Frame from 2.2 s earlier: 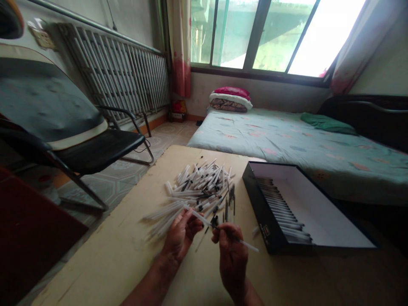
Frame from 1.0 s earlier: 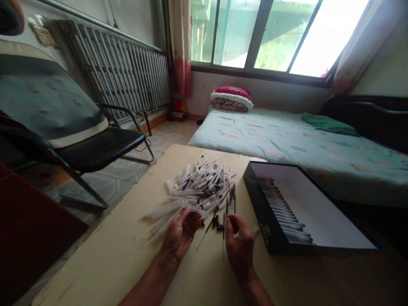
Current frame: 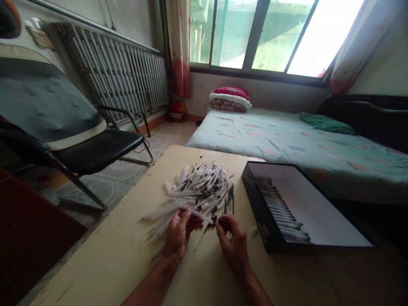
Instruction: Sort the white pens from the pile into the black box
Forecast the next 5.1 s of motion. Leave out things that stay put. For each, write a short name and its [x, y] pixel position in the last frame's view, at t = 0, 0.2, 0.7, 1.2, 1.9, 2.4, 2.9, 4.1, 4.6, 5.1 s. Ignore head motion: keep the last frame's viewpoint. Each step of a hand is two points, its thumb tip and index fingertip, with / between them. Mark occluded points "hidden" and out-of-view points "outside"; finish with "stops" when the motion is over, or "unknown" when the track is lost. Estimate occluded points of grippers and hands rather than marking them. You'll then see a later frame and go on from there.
white pen barrel: [196, 214] [195, 213] [196, 213] [198, 214] [199, 214] [200, 215] [199, 214] [199, 215] [200, 215] [220, 209]
left hand: [194, 210]/[191, 210] [194, 210]/[191, 210] [194, 209]/[192, 211] [197, 210]/[193, 210] [197, 211]/[192, 210] [197, 211]/[192, 210] [195, 210]/[191, 209] [196, 211]/[193, 210] [196, 211]/[193, 210] [202, 216]/[199, 209]
right hand: [219, 225]/[219, 224] [219, 224]/[216, 221] [217, 226]/[216, 225] [216, 225]/[216, 222] [218, 224]/[216, 233] [218, 224]/[217, 236] [216, 225]/[214, 228] [218, 225]/[215, 236] [220, 224]/[216, 237] [225, 221]/[220, 221]

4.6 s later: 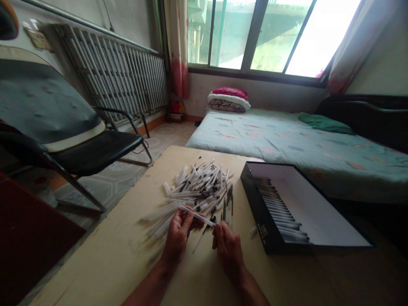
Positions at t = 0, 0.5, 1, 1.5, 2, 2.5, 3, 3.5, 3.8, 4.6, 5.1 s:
white pen barrel: [198, 216] [219, 210] [222, 209] [222, 209] [221, 210] [200, 223] [202, 223] [203, 223] [202, 223] [205, 215] [286, 202]
translucent pen cap: hidden hidden hidden hidden [203, 193] [186, 206] [192, 209] [195, 210] [194, 210] [199, 204] [272, 195]
left hand: [195, 212]/[191, 212] [200, 217]/[198, 211] [208, 202]/[209, 200] [211, 199]/[212, 199] [205, 193]/[205, 192] [187, 204]/[185, 202] [192, 207]/[191, 206] [195, 207]/[196, 203] [196, 209]/[196, 207] [194, 210]/[193, 200] [185, 208]/[182, 200]
right hand: [219, 225]/[215, 238] [224, 222]/[219, 222] [226, 220]/[222, 220] [226, 219]/[223, 220] [226, 222]/[222, 221] [207, 236]/[204, 233] [209, 234]/[205, 232] [208, 233]/[205, 237] [207, 234]/[204, 244] [211, 224]/[205, 235] [299, 209]/[293, 209]

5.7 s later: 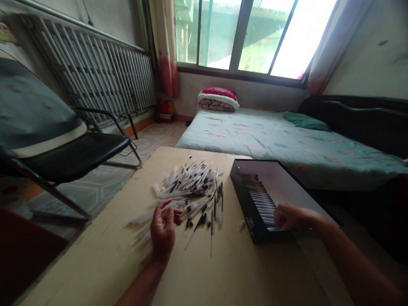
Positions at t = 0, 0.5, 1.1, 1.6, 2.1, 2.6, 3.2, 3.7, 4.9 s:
white pen barrel: hidden hidden hidden hidden hidden hidden hidden [178, 203] [169, 198]
left hand: [174, 208]/[171, 202] [171, 208]/[170, 203] [174, 209]/[173, 204] [175, 209]/[175, 205] [189, 218]/[192, 217] [191, 221]/[192, 219] [187, 213]/[187, 211] [180, 209]/[182, 206] [171, 207]/[172, 208]
right hand: [288, 229]/[280, 230] [251, 202]/[248, 205] [206, 205]/[199, 203] [201, 207]/[195, 206] [214, 208]/[210, 207] [219, 212]/[218, 209] [219, 212]/[218, 210] [221, 212]/[221, 209] [191, 239]/[191, 241]

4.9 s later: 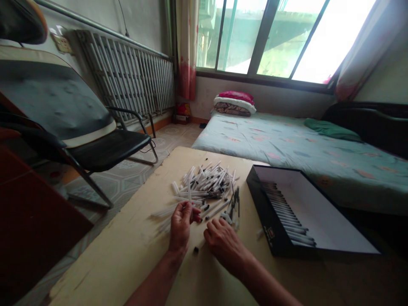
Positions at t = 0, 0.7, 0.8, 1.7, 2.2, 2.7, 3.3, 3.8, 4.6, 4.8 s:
white pen barrel: [189, 196] [191, 198] [190, 199] [205, 209] [209, 212] [200, 205] [204, 207] [207, 210] stops
thin ink refill: hidden [195, 276] [208, 262] [248, 209] [229, 216] hidden hidden hidden hidden hidden
left hand: [192, 204]/[191, 206] [193, 204]/[191, 205] [194, 204]/[192, 205] [202, 209]/[198, 208] [201, 208]/[202, 208] [193, 204]/[194, 203] [200, 206]/[199, 205] [202, 207]/[202, 207] stops
right hand: [208, 238]/[208, 240] [201, 274]/[200, 276] [211, 245]/[213, 249] [259, 210]/[257, 209] [227, 216]/[224, 216] [230, 225]/[227, 225] [227, 219]/[224, 218] [225, 220]/[226, 216] [224, 219]/[223, 218] [225, 218]/[222, 221]

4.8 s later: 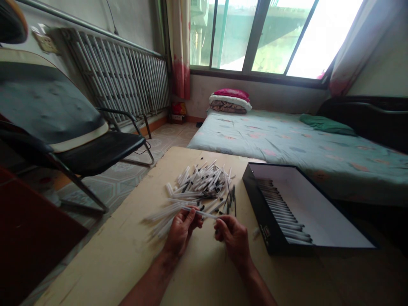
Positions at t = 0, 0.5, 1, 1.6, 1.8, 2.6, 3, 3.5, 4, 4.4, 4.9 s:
white pen barrel: [201, 213] [202, 215] [201, 213] [202, 214] [202, 214] [202, 213] [202, 215] [234, 203] [244, 211] [241, 208] [237, 209]
left hand: [197, 210]/[197, 210] [199, 212]/[199, 213] [198, 210]/[197, 210] [197, 211]/[198, 211] [197, 211]/[198, 211] [197, 210]/[198, 210] [198, 211]/[198, 212] [209, 220]/[208, 214] [228, 232]/[229, 224] [224, 223]/[224, 221] [214, 211]/[212, 212]
right hand: [219, 220]/[217, 222] [221, 219]/[221, 232] [219, 221]/[217, 229] [219, 221]/[216, 227] [220, 221]/[217, 228] [219, 221]/[216, 227] [220, 221]/[217, 231] [235, 213]/[229, 214] [244, 216]/[240, 217] [242, 216]/[239, 219] [239, 219]/[236, 223]

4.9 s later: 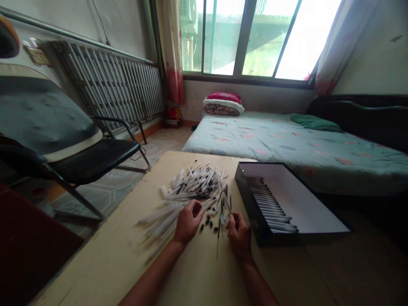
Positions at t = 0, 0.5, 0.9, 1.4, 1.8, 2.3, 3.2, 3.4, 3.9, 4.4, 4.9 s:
white pen barrel: [228, 207] [205, 220] [203, 222] [202, 223] [203, 223] [252, 192] hidden hidden hidden hidden hidden
translucent pen cap: [203, 209] [189, 211] [193, 212] [197, 215] [198, 217] [247, 179] hidden hidden hidden hidden hidden
left hand: [206, 210]/[204, 211] [188, 207]/[189, 207] [194, 209]/[194, 209] [196, 209]/[196, 209] [196, 211]/[198, 210] [185, 208]/[185, 202] [187, 208]/[188, 205] [199, 215]/[202, 212] [197, 218]/[201, 213] [199, 219]/[200, 216] [194, 212]/[194, 210]
right hand: [230, 216]/[227, 220] [212, 232]/[209, 231] [210, 233]/[207, 232] [208, 232]/[204, 238] [210, 226]/[205, 240] [258, 209]/[251, 204] [279, 208]/[278, 214] [259, 204]/[255, 205] [224, 219]/[221, 224] [226, 219]/[223, 219] [222, 222]/[221, 219]

